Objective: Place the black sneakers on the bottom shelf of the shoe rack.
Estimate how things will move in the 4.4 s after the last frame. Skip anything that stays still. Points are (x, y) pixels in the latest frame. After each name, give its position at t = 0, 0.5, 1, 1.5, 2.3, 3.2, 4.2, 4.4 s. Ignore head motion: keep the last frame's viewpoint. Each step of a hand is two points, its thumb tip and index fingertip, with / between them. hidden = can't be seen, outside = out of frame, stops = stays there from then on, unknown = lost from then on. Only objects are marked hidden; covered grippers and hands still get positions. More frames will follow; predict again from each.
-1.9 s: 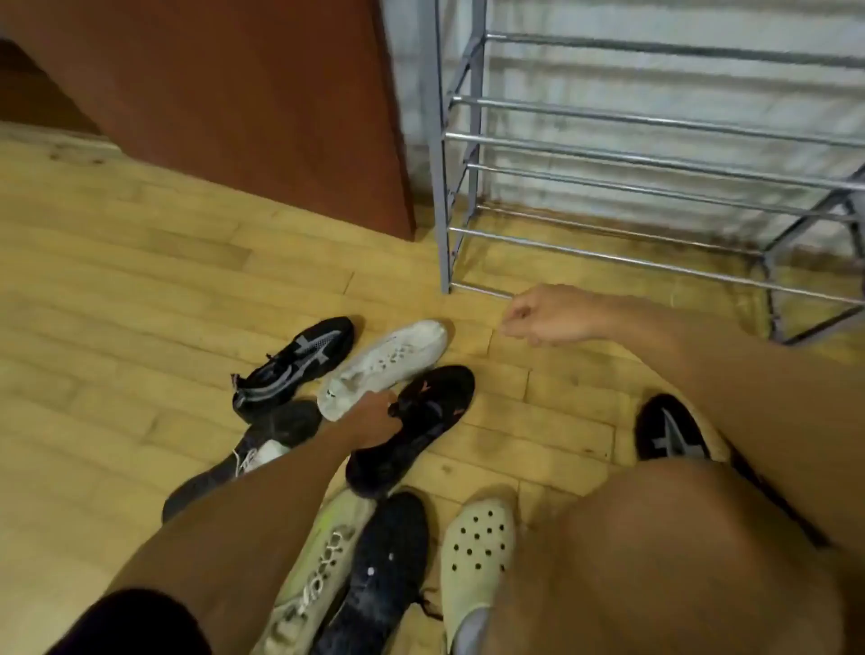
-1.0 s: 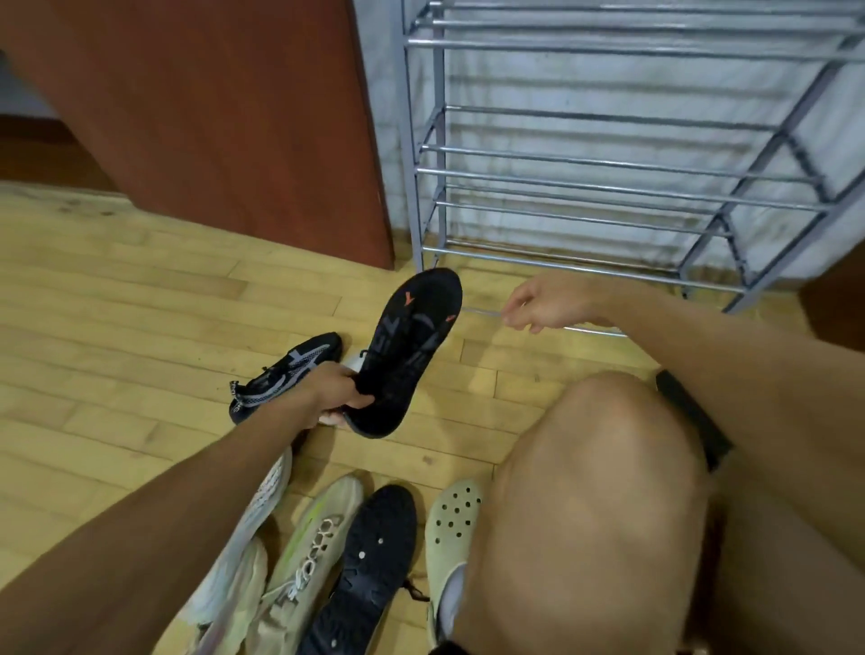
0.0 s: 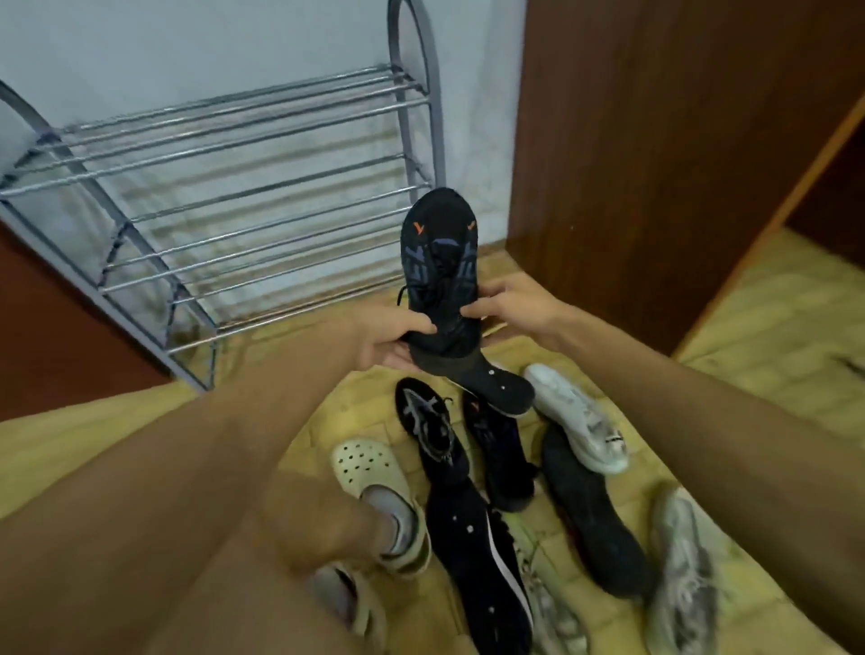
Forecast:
black sneaker with orange marks: (441, 280) (447, 389) (425, 400) (430, 380) (371, 309) (379, 310) stops
black sneaker with orange marks: (500, 452) (500, 452) (495, 442) (508, 408) (414, 304) (422, 304) stops
black sneaker with gray stripes: (431, 429) (431, 429) (431, 429) (431, 429) (431, 429) (431, 429) (422, 405) (386, 328)
left hand: (435, 332)/(433, 333) (442, 439)/(435, 426) (425, 434)/(416, 428) (443, 423)/(426, 417) (372, 330)/(361, 331) (397, 326)/(391, 336) (392, 406)/(393, 408) (393, 354)/(382, 354)
right hand: (465, 312)/(453, 307) (520, 445)/(532, 451) (517, 476)/(523, 470) (548, 436)/(551, 421) (429, 322)/(434, 319) (444, 350)/(455, 342) (439, 427)/(448, 419) (408, 361)/(404, 349)

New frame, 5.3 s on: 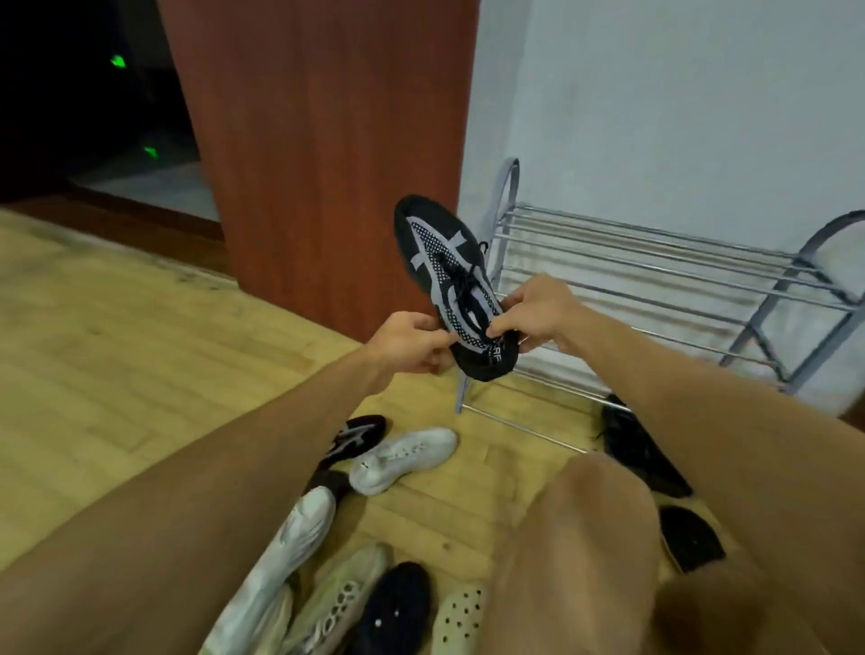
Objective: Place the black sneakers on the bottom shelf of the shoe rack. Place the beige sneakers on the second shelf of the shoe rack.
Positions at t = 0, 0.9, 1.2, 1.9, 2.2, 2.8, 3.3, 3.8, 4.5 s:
black sneaker with gray stripes: (456, 286) (416, 459) (420, 467) (471, 432) (519, 450) (544, 431) (538, 408) stops
black sneaker with gray stripes: (351, 440) (351, 440) (338, 446) (375, 420) (443, 421) (501, 409) (504, 394) stops
left hand: (460, 335)/(457, 339) (315, 454)/(298, 434) (310, 459)/(293, 456) (353, 439)/(338, 442) (433, 439)/(416, 447) (498, 422)/(491, 429) (501, 402)/(497, 408) (501, 402)/(492, 405) (378, 521)/(370, 512)
right hand: (489, 337)/(493, 324) (417, 468)/(423, 471) (421, 472)/(429, 478) (468, 439)/(478, 436) (517, 463)/(528, 457) (549, 436)/(551, 438) (544, 415)/(544, 416) (543, 423)/(542, 423) (423, 476)/(421, 478)

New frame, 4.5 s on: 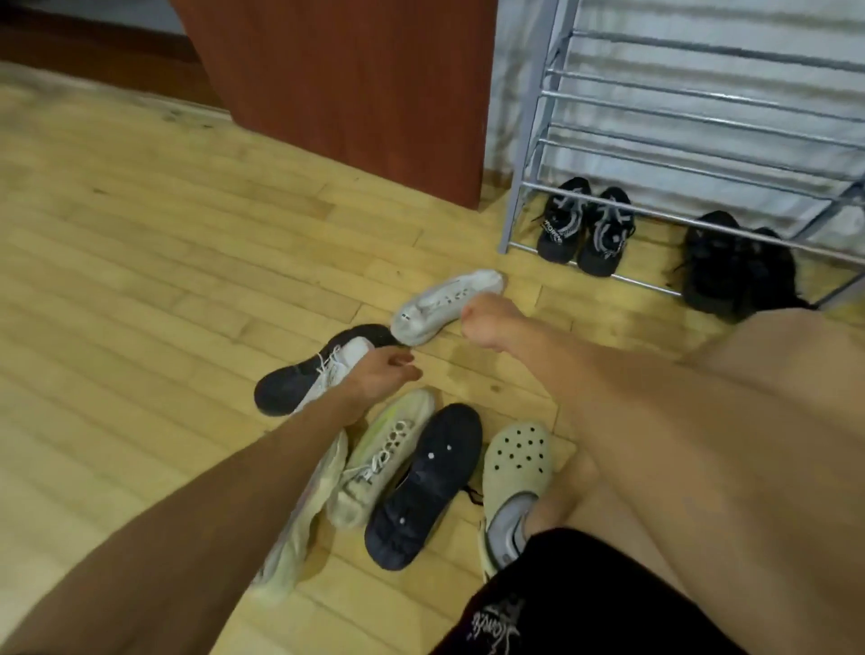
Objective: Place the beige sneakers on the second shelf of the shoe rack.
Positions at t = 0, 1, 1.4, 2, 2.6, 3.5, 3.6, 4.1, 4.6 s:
beige sneaker with lime stripe: (383, 455) (383, 455) (387, 435) (477, 256) outside outside outside outside outside
left hand: (422, 370)/(412, 360) (405, 472)/(370, 433) (396, 458)/(362, 425) (484, 289)/(459, 235) outside/(860, 94) outside outside outside/(858, 569) outside
right hand: (471, 320)/(469, 323) (451, 398)/(441, 387) (448, 386)/(447, 374) (496, 244)/(521, 214) outside outside outside outside outside

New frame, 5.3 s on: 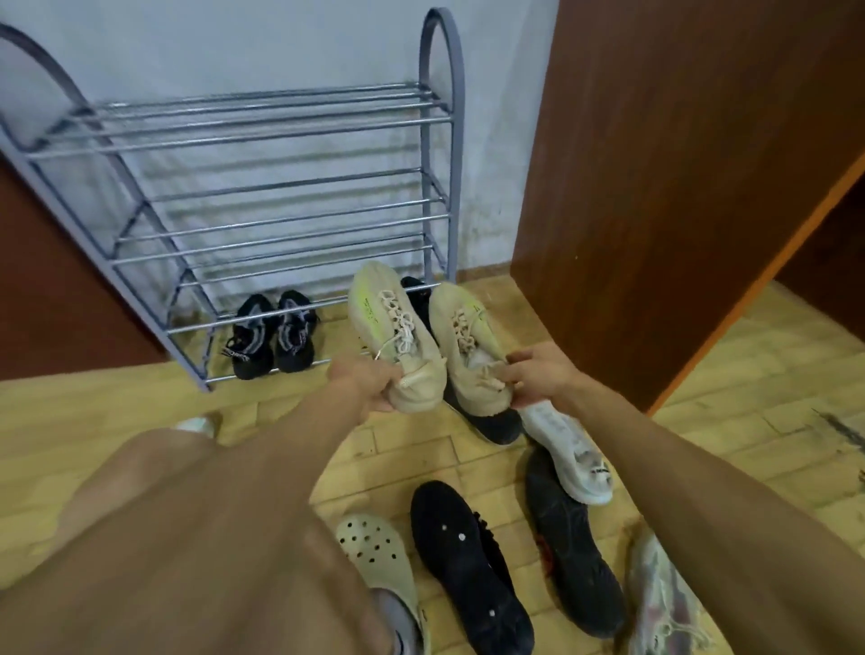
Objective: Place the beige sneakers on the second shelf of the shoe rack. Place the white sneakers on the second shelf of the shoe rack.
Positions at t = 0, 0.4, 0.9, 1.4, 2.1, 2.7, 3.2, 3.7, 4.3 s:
beige sneaker with lime stripe: (397, 336) (365, 301) (372, 268) stops
beige sneaker with lime stripe: (469, 348) (413, 280) (405, 249) (408, 259) stops
white sneaker with black lettering: (568, 448) (568, 448) (568, 448) (568, 448) (568, 448) (557, 443) (549, 454) (505, 373) (355, 171)
left hand: (405, 381)/(397, 379) (354, 317)/(346, 312) (361, 273)/(354, 263) (358, 273)/(360, 277) (529, 466)/(528, 462) (525, 506)/(528, 497) (508, 480)/(512, 479) (522, 403)/(506, 416) (326, 256)/(311, 239)
right hand: (493, 377)/(502, 371) (428, 298)/(429, 295) (412, 265)/(413, 263) (433, 286)/(430, 283) (566, 442)/(563, 443) (596, 479)/(617, 483) (561, 481)/(569, 484) (525, 432)/(519, 424) (353, 264)/(362, 242)

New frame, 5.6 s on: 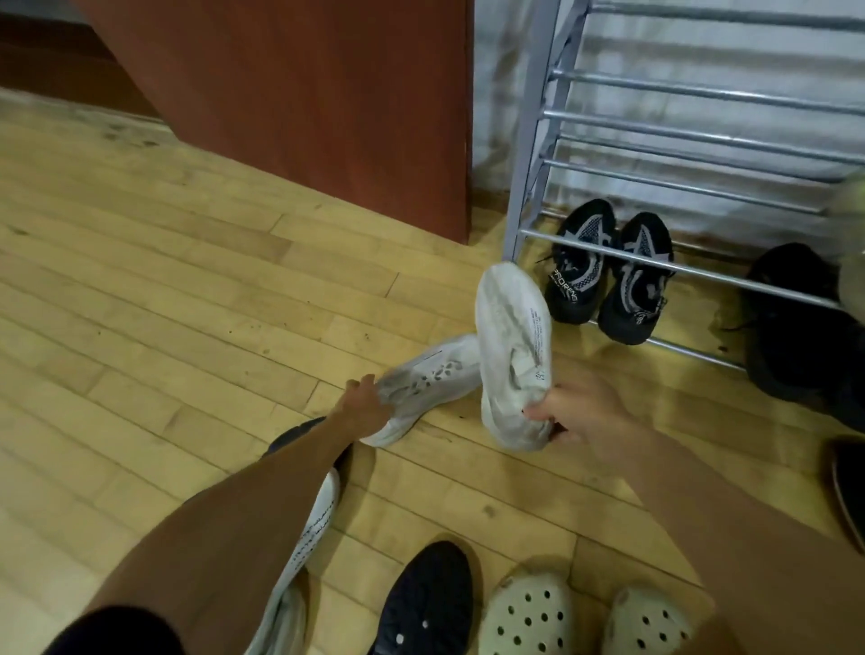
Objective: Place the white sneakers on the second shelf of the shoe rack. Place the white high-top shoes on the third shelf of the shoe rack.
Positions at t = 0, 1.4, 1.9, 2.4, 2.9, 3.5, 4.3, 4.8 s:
white sneaker with black lettering: (514, 355) (701, 310) (769, 232) (697, 210) stops
white sneaker with black lettering: (424, 385) (530, 330) (635, 210) (617, 189) stops
left hand: (391, 404)/(370, 382) (509, 404)/(502, 394) (632, 255)/(617, 243) (610, 201)/(601, 207) (596, 230)/(573, 216) (291, 590)/(304, 572) (228, 650)/(204, 623) outside
right hand: (522, 415)/(527, 399) (726, 406)/(720, 370) (787, 293)/(794, 291) (697, 245)/(706, 256) (734, 246)/(740, 266) (356, 536)/(372, 524) (354, 654)/(355, 604) outside/(360, 622)

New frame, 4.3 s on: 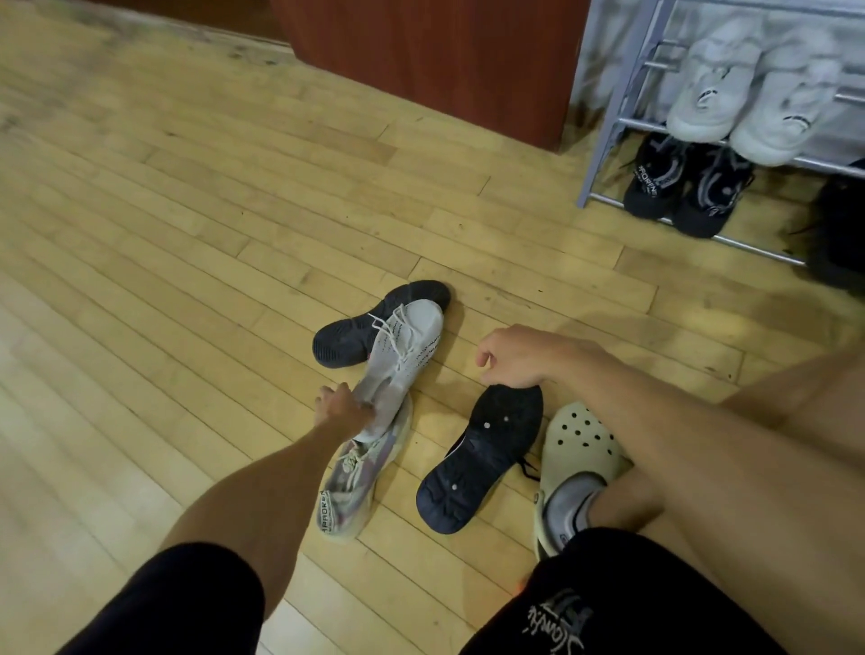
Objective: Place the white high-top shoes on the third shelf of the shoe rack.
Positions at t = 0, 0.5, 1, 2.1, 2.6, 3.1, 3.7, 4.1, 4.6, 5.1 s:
white knit shoe with green heel tab: (396, 367) (403, 356) (536, 97) outside (786, 377) (737, 386) (715, 377) (702, 388) (701, 392) (788, 346)
left hand: (369, 408)/(347, 396) (384, 409)/(371, 408) (541, 182)/(538, 171) outside outside outside outside/(859, 433) outside/(824, 422) (864, 435)/(818, 415) outside
right hand: (483, 372)/(477, 358) (481, 371)/(483, 363) (587, 142)/(597, 114) outside outside outside outside (842, 488)/outside outside outside

